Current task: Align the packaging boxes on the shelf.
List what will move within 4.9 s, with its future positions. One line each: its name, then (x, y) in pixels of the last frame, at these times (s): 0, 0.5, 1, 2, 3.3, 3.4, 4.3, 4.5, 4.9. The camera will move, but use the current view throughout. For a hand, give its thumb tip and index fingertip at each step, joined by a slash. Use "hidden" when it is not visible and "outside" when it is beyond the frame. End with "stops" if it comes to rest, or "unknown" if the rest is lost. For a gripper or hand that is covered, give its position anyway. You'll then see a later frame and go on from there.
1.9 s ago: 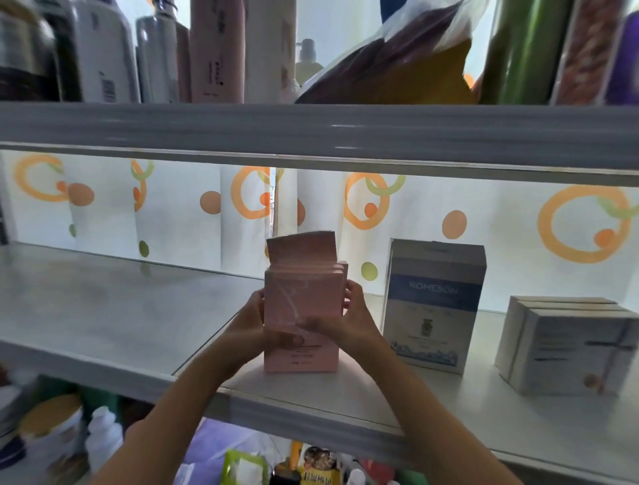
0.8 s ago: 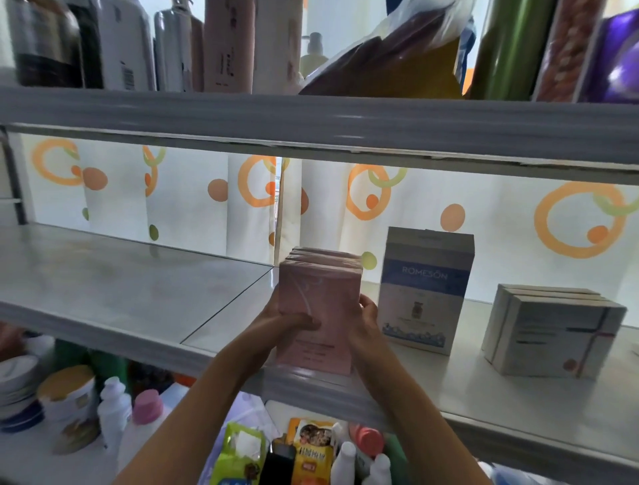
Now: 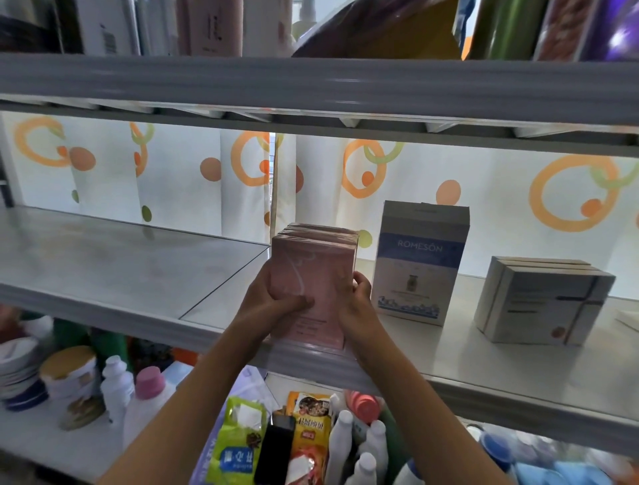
stack of pink boxes: (312, 288) (312, 289) (312, 288) (311, 309) stops
blue and white Romeson boxes: (419, 263) (419, 263) (419, 263) (419, 263) (412, 264) (412, 264) (416, 276) (423, 284) (422, 292)
left hand: (316, 299)/(295, 266) (307, 286)/(292, 262) (307, 278)/(281, 248) (392, 265)/(371, 205) (440, 262)/(428, 219) (437, 261)/(429, 220) (446, 272)/(438, 221) (455, 279)/(447, 223) (456, 288)/(446, 226)
right hand: (338, 262)/(342, 266) (328, 267)/(348, 261) (327, 269)/(351, 264) (410, 272)/(416, 264) (407, 273)/(432, 261) (408, 273)/(428, 263) (415, 284)/(432, 270) (420, 289)/(431, 274) (421, 301)/(429, 281)

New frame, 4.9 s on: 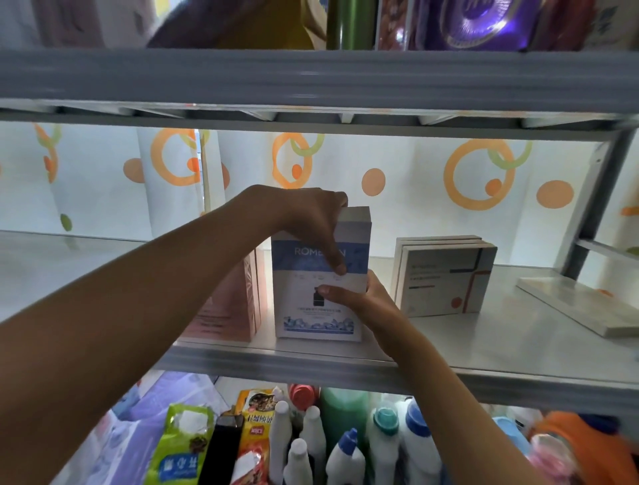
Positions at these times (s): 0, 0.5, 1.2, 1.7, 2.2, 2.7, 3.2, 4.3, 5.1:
blue and white Romeson boxes: (319, 277) (315, 280) (311, 282) (310, 282) (292, 266) stops
stack of white boxes with red and blue lines: (444, 277) (444, 277) (444, 277) (444, 277) (444, 277) (444, 281) (449, 297) (428, 313) (429, 315)
left hand: (347, 271)/(345, 212) (352, 266)/(346, 207) (375, 252)/(375, 187) (397, 239)/(396, 191) (463, 260)/(456, 214) (457, 288)/(444, 247) (460, 305)/(447, 266) (427, 319)/(437, 267) (432, 323)/(444, 264)
right hand: (317, 287)/(337, 266) (309, 292)/(336, 267) (305, 291)/(339, 261) (305, 297)/(355, 252) (442, 287)/(444, 284) (492, 292)/(498, 288) (480, 285)/(484, 273) (440, 320)/(445, 294) (442, 318)/(451, 294)

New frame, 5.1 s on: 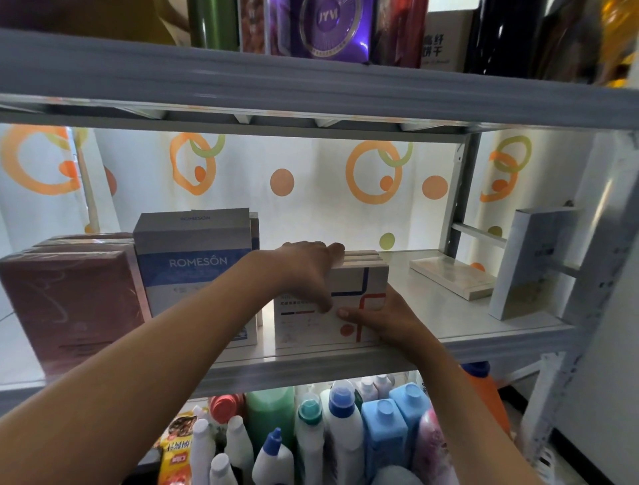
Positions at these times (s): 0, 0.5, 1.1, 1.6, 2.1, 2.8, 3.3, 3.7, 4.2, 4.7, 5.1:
stack of white boxes with red and blue lines: (330, 304) (329, 305) (317, 304) stops
silver and gold face mask box: (531, 263) (531, 263) (531, 263) (531, 263) (535, 258) (502, 260) (514, 254) (504, 261) (497, 267) (464, 266) (456, 271)
white Kangaroo Mommy box: (452, 276) (452, 276) (452, 276) (452, 276) (454, 274) (451, 270) (469, 245) (475, 317) hidden hidden hidden
left hand: (330, 310)/(339, 255) (335, 306)/(348, 239) (412, 297)/(407, 217) (494, 233)/(477, 249) (469, 266)/(428, 268) (463, 281)/(442, 251) (498, 269)/(490, 266) (511, 283)/(486, 258) (495, 283)/(466, 266) (443, 290)/(439, 267) (435, 293)/(422, 270)
right hand: (338, 305)/(348, 281) (339, 306)/(351, 280) (387, 287)/(406, 266) (528, 297)/(539, 288) (490, 306)/(542, 272) (482, 295)/(536, 268) (488, 295)/(533, 272) (486, 304)/(533, 276) (489, 300)/(497, 279) (455, 298)/(457, 274) (451, 298)/(450, 281)

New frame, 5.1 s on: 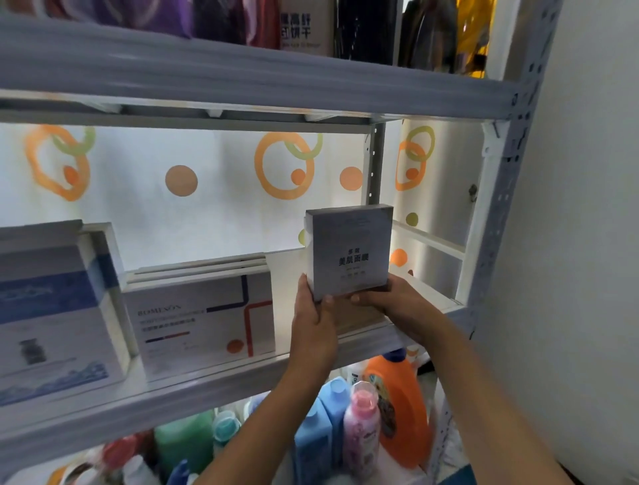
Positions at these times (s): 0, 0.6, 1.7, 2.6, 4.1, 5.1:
silver and gold face mask box: (348, 268) (348, 269) (347, 268) (333, 271) (354, 269) (385, 260)
white Kangaroo Mommy box: hidden hidden hidden (292, 276) (379, 211) (449, 250)
left hand: (328, 293)/(317, 270) (321, 293)/(299, 272) (320, 293)/(312, 278) (317, 283)/(308, 288) (343, 299)/(318, 263) (372, 296)/(349, 257)
right hand: (348, 295)/(349, 277) (347, 297)/(354, 278) (353, 288)/(360, 273) (343, 280)/(357, 283) (363, 287)/(367, 272) (440, 272)/(441, 283)

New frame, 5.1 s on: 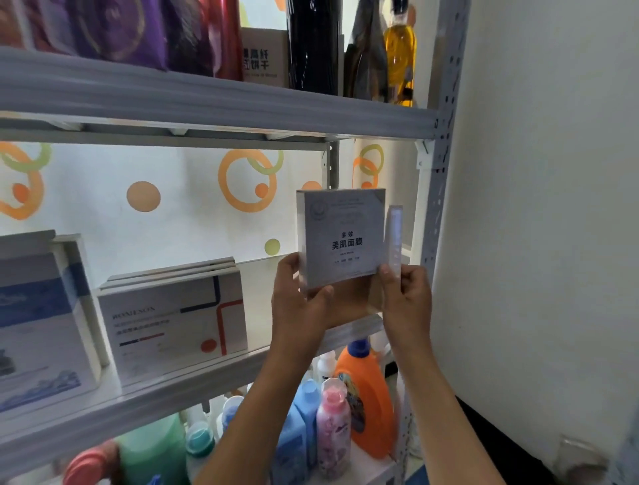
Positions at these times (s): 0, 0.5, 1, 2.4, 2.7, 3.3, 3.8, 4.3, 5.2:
silver and gold face mask box: (341, 255) (293, 264) (292, 263) (290, 266) (281, 256) (280, 257) (282, 258) (295, 252) (278, 227)
white Kangaroo Mommy box: (393, 245) (320, 268) (321, 269) (332, 284) (324, 269) (316, 267) (315, 268) (334, 262) (309, 264)
left hand: (332, 286)/(311, 254) (325, 296)/(298, 267) (324, 299)/(294, 265) (321, 289)/(301, 286) (312, 283)/(285, 270) (304, 286)/(273, 260) (307, 287)/(278, 265) (307, 280)/(285, 273) (305, 280)/(287, 266)
right hand: (387, 263)/(389, 272) (327, 290)/(325, 273) (325, 280)/(334, 261) (344, 292)/(352, 243) (369, 250)/(364, 246) (332, 254)/(339, 240) (305, 258)/(310, 210) (339, 247)/(345, 217) (334, 270)/(359, 237)

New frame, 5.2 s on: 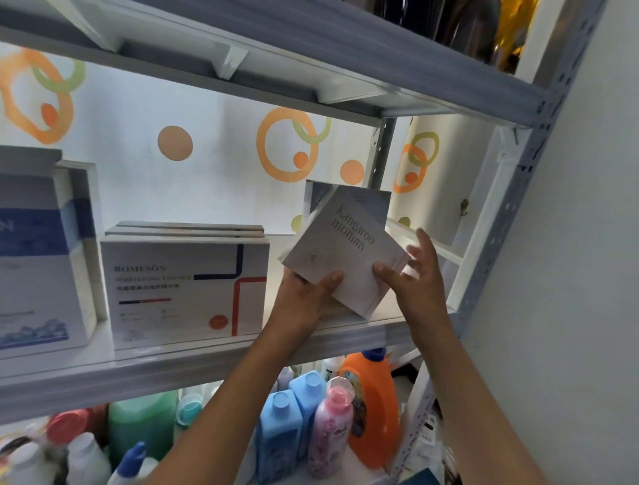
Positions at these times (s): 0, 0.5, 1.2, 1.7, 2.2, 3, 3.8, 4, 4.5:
silver and gold face mask box: (319, 200) (322, 193) (315, 233) (308, 231) (294, 228) stops
white Kangaroo Mommy box: (346, 250) (338, 253) (353, 262) (351, 262) (336, 260) stops
left hand: (341, 269)/(321, 248) (343, 269)/(320, 259) (343, 276)/(295, 241) (334, 278)/(288, 243) (313, 285)/(290, 248) (318, 299)/(283, 259) (313, 306)/(292, 264) stops
right hand: (375, 264)/(410, 230) (352, 269)/(366, 257) (357, 281)/(365, 270) (353, 284)/(368, 269) (346, 284)/(356, 267) (335, 299)/(358, 269) (331, 303)/(360, 270) stops

